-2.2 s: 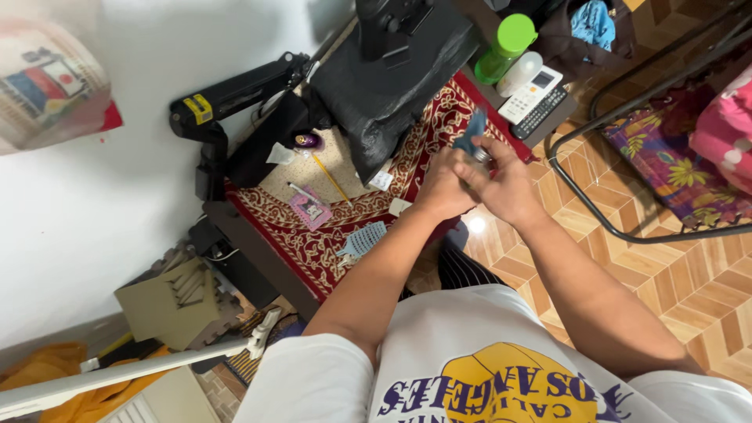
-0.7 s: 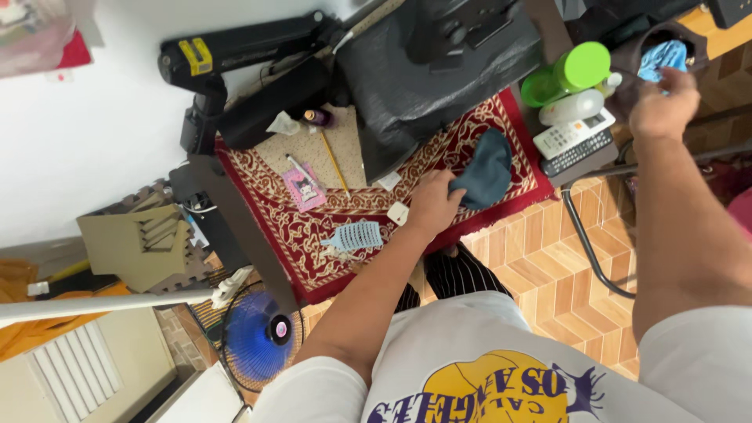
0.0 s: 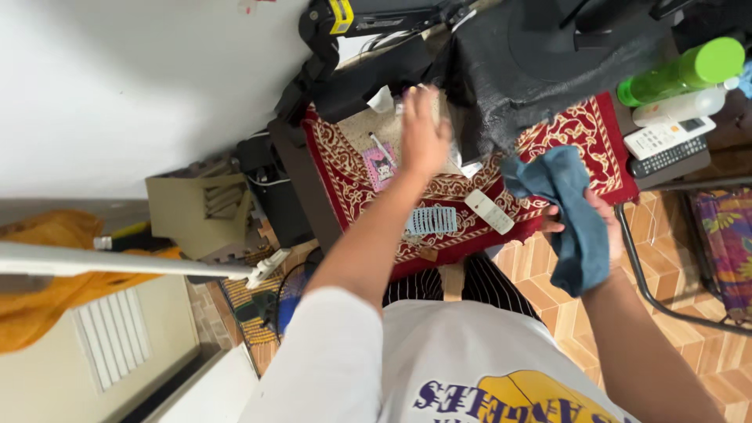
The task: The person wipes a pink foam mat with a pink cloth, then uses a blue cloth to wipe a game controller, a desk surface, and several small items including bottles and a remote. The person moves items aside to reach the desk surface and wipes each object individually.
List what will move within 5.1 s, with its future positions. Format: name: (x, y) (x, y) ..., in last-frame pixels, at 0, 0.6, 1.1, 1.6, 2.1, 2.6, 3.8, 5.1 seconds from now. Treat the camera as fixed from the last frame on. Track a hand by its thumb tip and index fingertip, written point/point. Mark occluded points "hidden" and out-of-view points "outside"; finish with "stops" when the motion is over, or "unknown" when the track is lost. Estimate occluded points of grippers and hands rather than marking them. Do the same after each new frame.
blue cloth: (569, 211) (544, 245) (513, 172) (533, 166) (545, 155) (513, 252) (626, 157) (500, 246)
purple perfume bottle: (410, 89) (425, 115) (498, 203) (515, 188) (548, 211) (562, 213) (596, 198) (606, 218)
left hand: (442, 125)/(436, 94) (432, 126)/(421, 112) (509, 218)/(492, 190) (531, 205)/(517, 171) (549, 239)/(556, 199) (564, 244)/(590, 177) (592, 217)/(600, 158) (602, 234)/(618, 180)
right hand: (589, 193)/(566, 183) (562, 231)/(534, 225) (523, 178)/(510, 176) (548, 178)/(521, 175) (588, 188)/(554, 177) (571, 187)/(534, 186) (646, 203)/(638, 171) (577, 188)/(552, 186)

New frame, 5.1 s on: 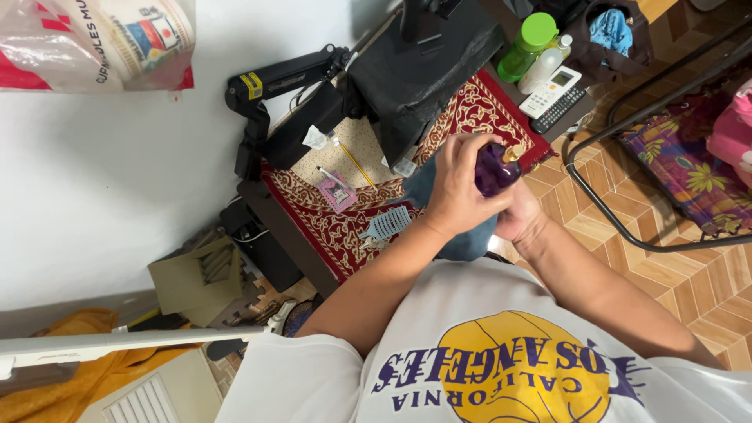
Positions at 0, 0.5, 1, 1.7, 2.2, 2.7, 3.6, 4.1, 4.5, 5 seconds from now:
blue cloth: (461, 235) (472, 125) (472, 123) (472, 123) (472, 123) (472, 123) (472, 123) (465, 133) (411, 182) (452, 204)
purple perfume bottle: (497, 169) (445, 156) (472, 148) (504, 117) (521, 98) (534, 56) (508, 62) stops
tall green bottle with green cap: (526, 47) (526, 47) (526, 47) (551, 35) (544, 26) stops
white tube: (314, 137) (314, 137) (314, 137) (314, 137) (314, 137) (314, 137) (314, 137) (328, 176) (393, 187) (435, 175)
left hand: (509, 186)/(494, 138) (459, 172)/(434, 122) (478, 174)/(460, 123) (506, 146)/(493, 104) (524, 127)/(504, 74) (531, 139)/(511, 88) (332, 163)/(301, 136) (328, 179)/(323, 179) (396, 183)/(402, 181) (426, 170)/(428, 163)
right hand: (492, 161)/(472, 167) (478, 119)/(474, 125) (500, 104)/(510, 73) (554, 41)/outside (543, 34)/(555, 23) (536, 70)/(537, 47) (484, 149)/(483, 145) (463, 149)/(471, 147) (406, 197)/(412, 193) (464, 157)/(445, 160)

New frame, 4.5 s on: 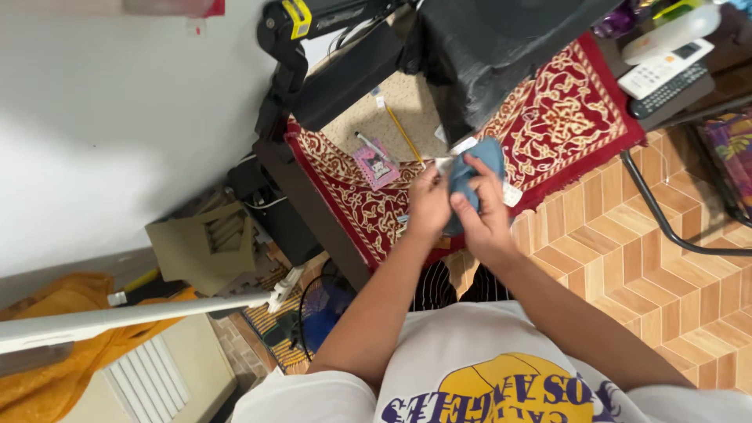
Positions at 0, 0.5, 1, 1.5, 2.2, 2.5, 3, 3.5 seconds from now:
blue cloth: (476, 174) (515, 202) (512, 187) (543, 162) (534, 110) (529, 124) stops
white tube: (443, 168) (503, 166) (508, 119) (543, 111) (502, 163) (579, 135) (678, 10) hidden
left hand: (449, 165)/(456, 162) (496, 162)/(498, 151) (523, 126)/(518, 110) (538, 111)/(552, 109) (520, 165)/(507, 120) (537, 177)/(515, 129) (516, 177)/(498, 153) (500, 185)/(485, 164)
right hand: (469, 193)/(475, 188) (547, 152)/(518, 150) (507, 200)/(523, 174) (547, 168)/(565, 146) (528, 142)/(521, 143) (625, 124)/(616, 116) (711, 12)/(705, 13) (639, 46)/(655, 38)

